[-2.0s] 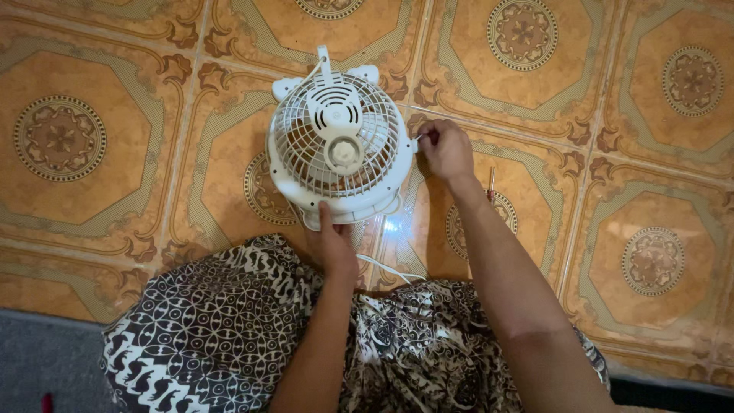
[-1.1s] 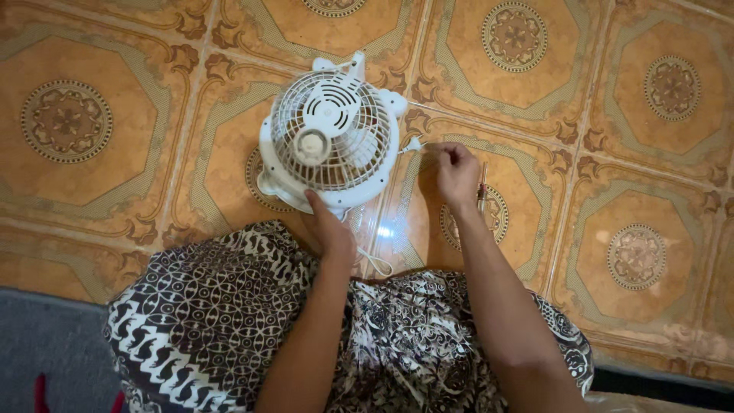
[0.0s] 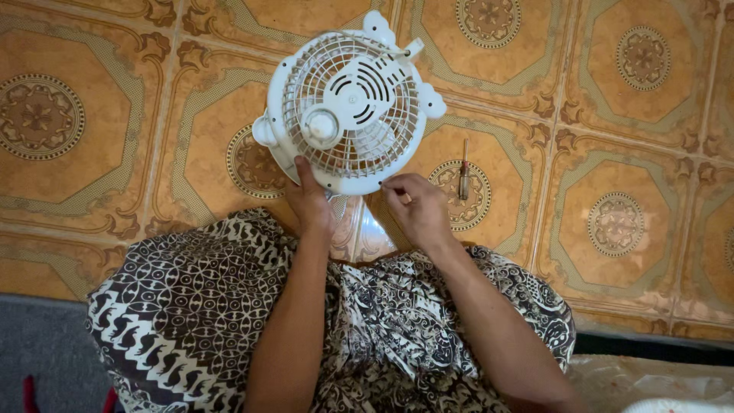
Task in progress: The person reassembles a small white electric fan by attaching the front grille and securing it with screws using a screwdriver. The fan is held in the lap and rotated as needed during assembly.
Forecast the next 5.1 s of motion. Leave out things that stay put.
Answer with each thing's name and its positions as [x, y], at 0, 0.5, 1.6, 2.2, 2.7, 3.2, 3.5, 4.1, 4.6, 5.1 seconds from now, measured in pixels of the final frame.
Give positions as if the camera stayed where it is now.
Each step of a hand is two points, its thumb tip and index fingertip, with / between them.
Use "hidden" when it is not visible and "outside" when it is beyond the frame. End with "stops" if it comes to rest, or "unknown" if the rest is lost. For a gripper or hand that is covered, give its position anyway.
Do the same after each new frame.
small white electric fan: [347, 112] [351, 116] [363, 112] [373, 116] [375, 120] [375, 115] [379, 116] stops
small screwdriver: [463, 172] [463, 172] [477, 169] [533, 200] [459, 212] [404, 211] [397, 211] [387, 211] [391, 209] [394, 205]
left hand: [298, 160]/[305, 157] [302, 163]/[301, 155] [304, 162]/[311, 155] [322, 155]/[329, 148] [327, 155]/[324, 144] [317, 156]/[327, 145] [318, 157]/[328, 145] [355, 158]/[339, 143] [353, 158]/[337, 145] [351, 157]/[330, 143]
right hand: [387, 191]/[386, 183] [387, 191]/[386, 185] [456, 170]/[465, 165] [465, 188]/[455, 173] [409, 199]/[405, 184] [391, 199]/[385, 184] [392, 200]/[380, 183] [389, 196]/[395, 183] [392, 196]/[394, 184] [396, 196]/[400, 178]

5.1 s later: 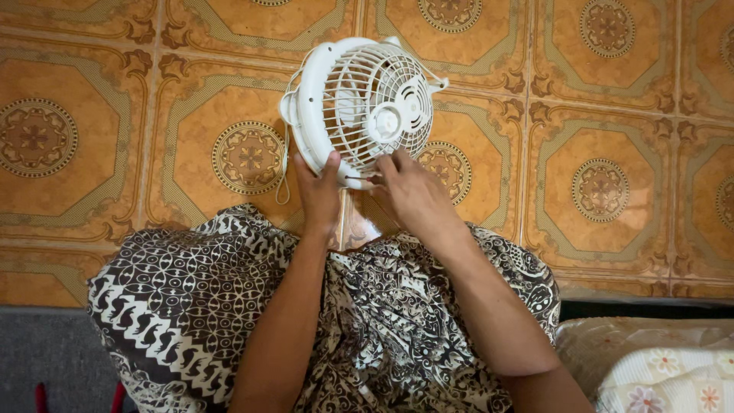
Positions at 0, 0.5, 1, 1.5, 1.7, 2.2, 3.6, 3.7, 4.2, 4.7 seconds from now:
small screwdriver: [369, 179] [370, 181] [370, 180] [370, 182] [370, 183] [368, 184] [360, 186] stops
right hand: [381, 187]/[383, 170] [376, 189]/[379, 174] [379, 187]/[381, 175] [376, 188]/[379, 177] [373, 188]/[379, 175] [386, 190]/[380, 173] [365, 191]/[372, 186] [365, 194]/[372, 184] [364, 189]/[369, 190] [355, 197]/[374, 196]

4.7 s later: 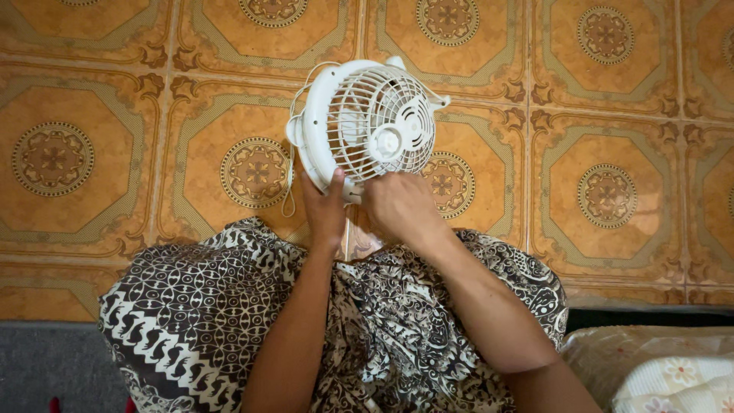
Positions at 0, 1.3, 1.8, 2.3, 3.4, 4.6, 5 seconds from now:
small white electric fan: [366, 128] [369, 128] [356, 133] [347, 127] [328, 116] [350, 122] [352, 119]
small screwdriver: [359, 195] [363, 191] [398, 183] [396, 193] [381, 180] [373, 186] [374, 187]
left hand: [340, 170]/[318, 158] [344, 169]/[327, 161] [325, 162]/[316, 150] [315, 158]/[294, 150] [324, 167]/[287, 151] [334, 173]/[300, 146] [335, 173]/[304, 147]
right hand: [358, 205]/[377, 203] [366, 196]/[372, 187] [398, 193]/[399, 182] [390, 200]/[389, 189] [391, 190]/[381, 175] [387, 194]/[379, 179] [379, 195]/[384, 184]

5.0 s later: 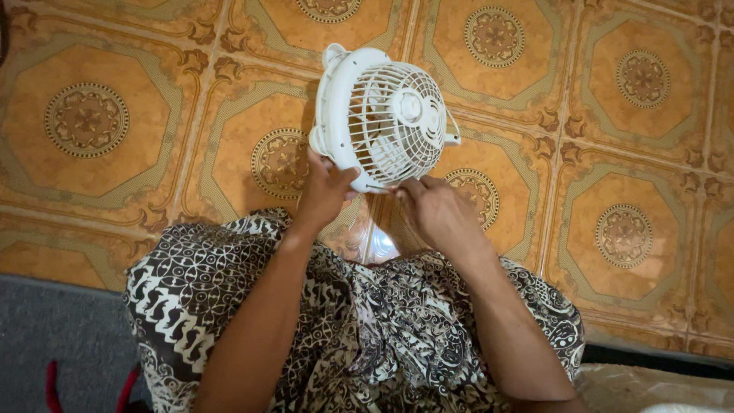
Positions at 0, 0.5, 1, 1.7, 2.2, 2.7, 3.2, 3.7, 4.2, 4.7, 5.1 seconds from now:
small white electric fan: [380, 120] [377, 121] [379, 122] [380, 122] [381, 123] [379, 125] [380, 126] [377, 131] stops
small screwdriver: [392, 189] [392, 191] [391, 190] [389, 192] [389, 192] [389, 194] [388, 195] [385, 198] stops
left hand: [356, 171]/[328, 141] [354, 170]/[325, 140] [354, 171]/[325, 142] [355, 173]/[325, 143] [355, 173]/[323, 141] [354, 176]/[323, 141] [354, 177]/[317, 144] [353, 179]/[323, 150] [355, 190]/[324, 160] [357, 189]/[329, 161] [358, 188]/[329, 155]
right hand: [397, 197]/[403, 188] [396, 202]/[400, 189] [399, 201]/[399, 185] [395, 196]/[403, 188] [391, 199]/[399, 189] [397, 199]/[398, 182] [398, 202]/[396, 189] [399, 199]/[397, 190] [396, 199]/[391, 188] [385, 206]/[391, 192] [382, 207]/[389, 196]

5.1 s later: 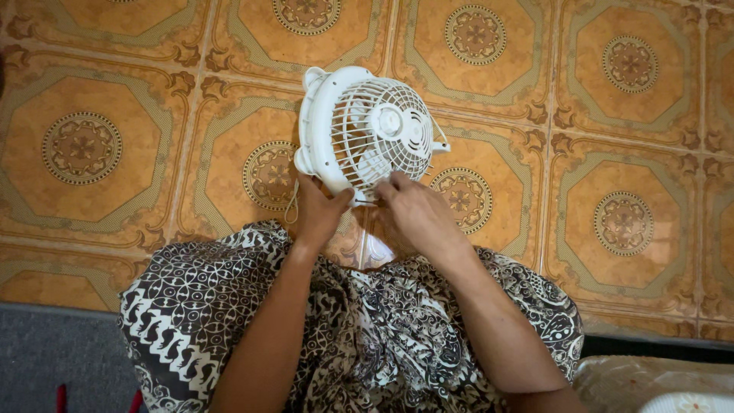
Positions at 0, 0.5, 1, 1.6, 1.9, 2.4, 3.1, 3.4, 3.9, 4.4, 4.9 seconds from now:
small white electric fan: [365, 135] [367, 133] [366, 133] [367, 133] [367, 129] [352, 122] [354, 120] [372, 113] [378, 111] [385, 111] [378, 108]
small screwdriver: [374, 203] [377, 202] [377, 203] [376, 202] [372, 198] [430, 200] [422, 179] [411, 185] [411, 190] [412, 191] [411, 184]
left hand: [351, 190]/[320, 160] [353, 190]/[320, 160] [354, 188]/[319, 159] [352, 188]/[319, 157] [348, 184]/[316, 154] [316, 157]/[289, 127] [314, 155]/[292, 126] [348, 157]/[322, 137] [373, 179]/[349, 153] [378, 187]/[356, 164] [372, 182]/[350, 161]
right hand: [375, 208]/[382, 196] [375, 206]/[383, 199] [372, 207]/[381, 197] [376, 207]/[379, 193] [378, 206]/[379, 191] [418, 205]/[422, 196] [412, 196]/[409, 188] [407, 194]/[409, 186] [411, 199]/[411, 186] [414, 197]/[414, 187] [414, 194]/[417, 183]

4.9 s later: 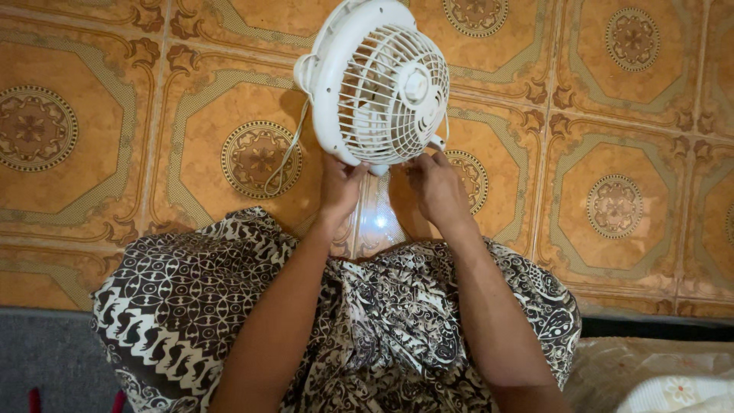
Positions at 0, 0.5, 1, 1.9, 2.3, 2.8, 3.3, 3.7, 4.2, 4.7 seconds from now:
small white electric fan: [376, 84] [367, 79] [376, 79] [371, 84] [366, 84] [363, 88] [366, 84] [370, 83] [346, 88] [344, 97]
small screwdriver: [408, 165] [401, 163] [398, 168] [401, 171] [400, 171] [397, 173] [390, 173] [382, 176] [433, 148] [416, 154]
left hand: [366, 162]/[344, 139] [365, 154]/[338, 130] [361, 148]/[337, 115] [357, 150]/[322, 109] [354, 148]/[315, 107] [352, 149]/[320, 109] [348, 148]/[310, 108] [348, 148]/[311, 105] [317, 136]/[289, 102] [307, 136]/[289, 108]
right hand: [411, 175]/[414, 165] [406, 174]/[409, 165] [401, 178]/[406, 168] [400, 176]/[408, 168] [398, 177]/[403, 167] [396, 180]/[398, 168] [389, 181]/[385, 168] [377, 183]/[377, 176] [432, 158]/[438, 154] [400, 167]/[406, 141]

